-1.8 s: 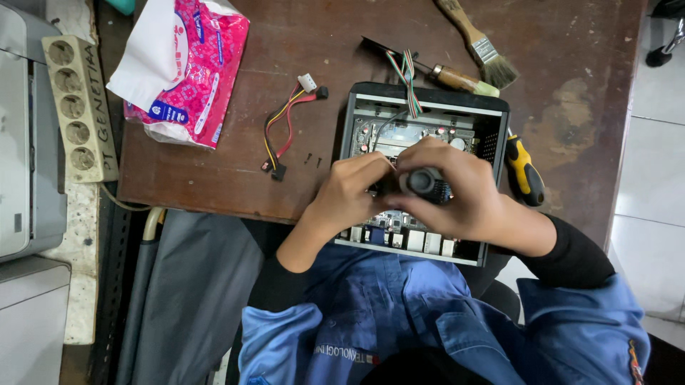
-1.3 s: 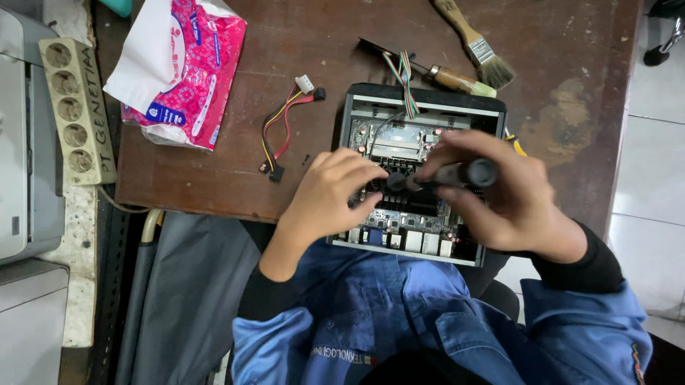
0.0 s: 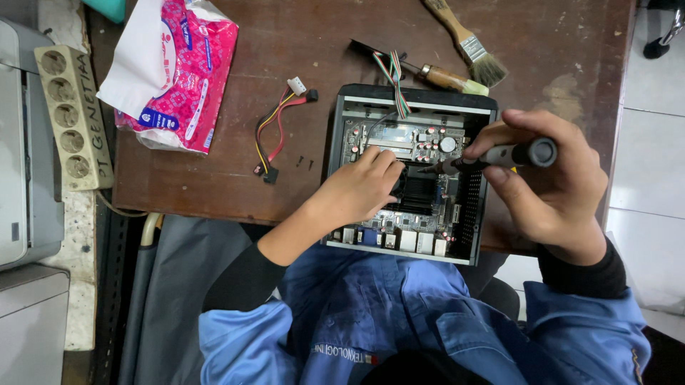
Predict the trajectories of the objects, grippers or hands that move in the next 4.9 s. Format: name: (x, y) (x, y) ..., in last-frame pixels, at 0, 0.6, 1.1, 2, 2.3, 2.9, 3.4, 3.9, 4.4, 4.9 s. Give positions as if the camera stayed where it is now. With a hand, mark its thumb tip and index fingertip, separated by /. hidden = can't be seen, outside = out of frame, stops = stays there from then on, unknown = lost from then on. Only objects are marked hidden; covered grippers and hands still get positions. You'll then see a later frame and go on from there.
black and grey screwdriver: (490, 159) (495, 166) (461, 176) (451, 167) (453, 163) hidden hidden (436, 200) (413, 207) (436, 196)
right hand: (491, 163)/(511, 115) (488, 176)/(504, 129) (457, 184)/(467, 141) (448, 175)/(469, 139) (449, 175)/(472, 136) (416, 208)/(405, 201) (420, 209)/(414, 186) (434, 223)/(447, 198) (388, 216)/(383, 184) (425, 218)/(418, 197)

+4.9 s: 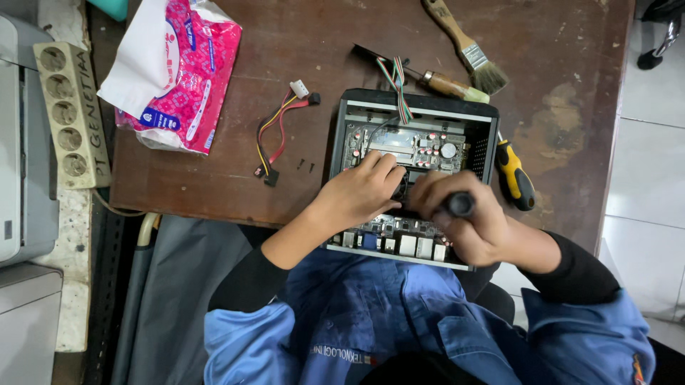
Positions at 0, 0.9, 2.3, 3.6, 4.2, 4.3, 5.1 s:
black and grey screwdriver: (441, 201) (431, 217) (435, 226) (426, 233) (432, 236) (437, 235) (446, 186)
left hand: (393, 202)/(393, 176) (392, 203)/(393, 176) (390, 202)/(393, 176) (399, 209)/(389, 181) (383, 207)/(396, 163) (375, 207)/(391, 163) (374, 203)/(382, 167)
right hand: (430, 223)/(423, 202) (426, 242)/(416, 215) (441, 236)/(403, 238) (412, 258)/(422, 255) (425, 262)/(416, 248) (422, 248)/(427, 245) (448, 195)/(475, 174)

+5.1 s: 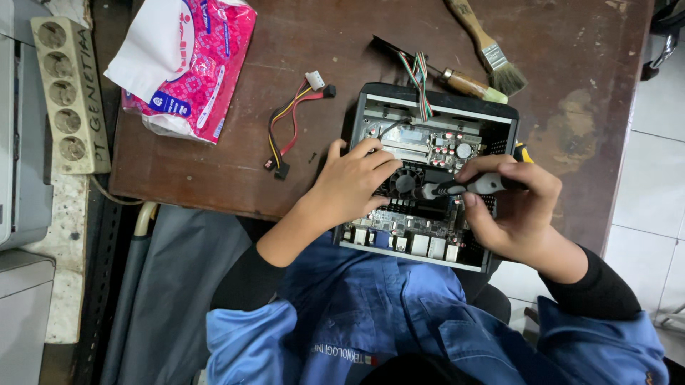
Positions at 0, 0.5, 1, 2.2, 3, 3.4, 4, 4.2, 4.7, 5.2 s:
black and grey screwdriver: (473, 186) (435, 198) (413, 210) (458, 169) (456, 168) (422, 200) (413, 201) (418, 213) (481, 169) hidden
right hand: (473, 196)/(507, 175) (426, 216)/(438, 207) (402, 220)/(399, 192) (451, 173)/(480, 144) (450, 168)/(479, 141) (409, 220)/(423, 207) (400, 222)/(394, 202) (429, 217)/(412, 192) (463, 179)/(506, 151) (413, 215)/(405, 215)

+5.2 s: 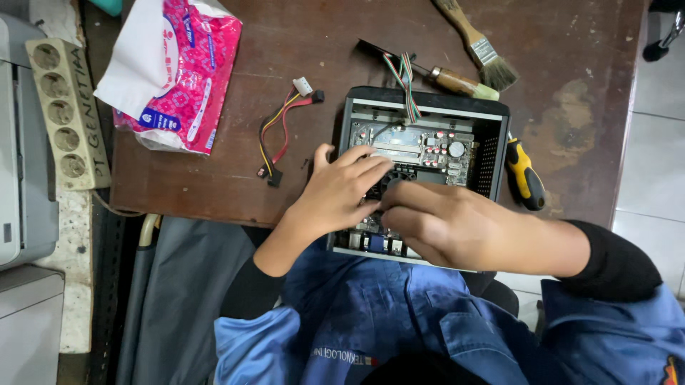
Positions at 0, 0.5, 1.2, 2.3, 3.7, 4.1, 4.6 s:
black and grey screwdriver: hidden hidden (407, 213) (426, 211) (439, 201) (461, 174) (459, 169)
left hand: (379, 203)/(392, 166) (385, 206)/(374, 199) (393, 209)/(385, 193) (384, 202)/(392, 159) (379, 202)/(385, 169) stops
right hand: (398, 223)/(390, 223) (384, 236)/(365, 216) (403, 218)/(390, 184) (428, 218)/(395, 194) (421, 209)/(415, 177) (460, 189)/(460, 158) (462, 182)/(467, 156)

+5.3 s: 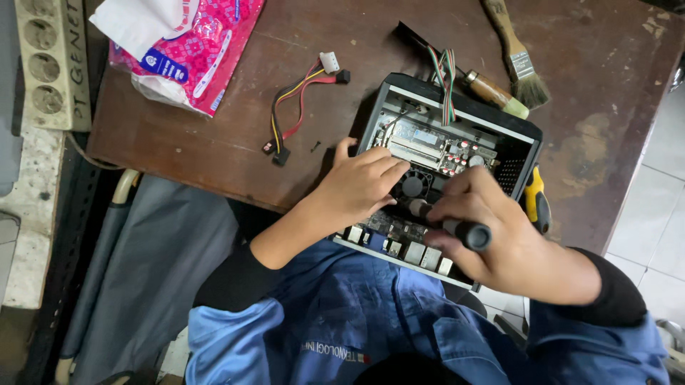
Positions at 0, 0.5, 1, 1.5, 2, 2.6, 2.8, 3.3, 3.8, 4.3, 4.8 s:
black and grey screwdriver: (449, 222) (453, 220) (454, 228) (465, 231) (452, 227) (455, 233) (469, 227) (594, 185) (494, 179) (474, 174) (468, 171)
small black cooling fan with cable: (412, 186) (412, 186) (412, 186) (412, 186) (412, 186) (412, 186) (412, 186) (421, 185) (421, 179) (429, 191) (432, 165)
left hand: (388, 199)/(402, 167) (388, 198)/(402, 168) (389, 200)/(402, 168) (390, 200)/(403, 168) (391, 200)/(404, 169) (394, 203)/(408, 167) (396, 204)/(409, 167) (400, 205)/(413, 165) (405, 198)/(411, 156) (407, 208)/(422, 169) (379, 182)/(367, 127)
right hand: (434, 244)/(433, 212) (438, 243)/(462, 217) (438, 266)/(461, 233) (458, 260)/(462, 200) (486, 247)/(462, 202) (467, 253)/(437, 239) (480, 255)/(459, 226) outside (490, 186)/(492, 177) (477, 183)/(460, 159) (444, 153)/(435, 133)

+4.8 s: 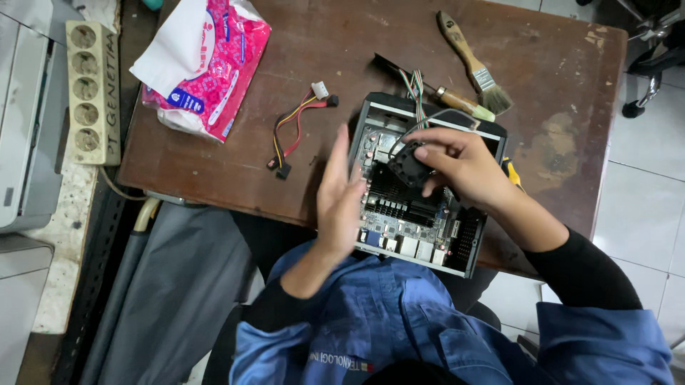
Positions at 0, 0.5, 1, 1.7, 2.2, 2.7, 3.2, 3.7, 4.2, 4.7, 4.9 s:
small black cooling fan with cable: (412, 165) (384, 200) (393, 201) (392, 188) (398, 186) (410, 198) (403, 191) (413, 202) (408, 198) (406, 200) (412, 194)
left hand: (365, 178)/(351, 134) (353, 157)/(386, 135) (352, 156)/(383, 133) (354, 157)/(385, 133) (374, 186)/(380, 175) (399, 207)/(398, 182) (395, 199)/(390, 175) (406, 206)/(399, 199) (401, 204)/(396, 205) (388, 211)/(397, 182) (393, 209)/(409, 173)
right hand: (421, 154)/(412, 138) (394, 216)/(384, 210) (398, 226)/(388, 217) (393, 212)/(380, 195) (416, 194)/(411, 173) (414, 200)/(414, 184) (405, 203)/(405, 182) (406, 206)/(411, 190) (397, 209)/(405, 198) (402, 216)/(406, 203) (402, 206)/(410, 196)

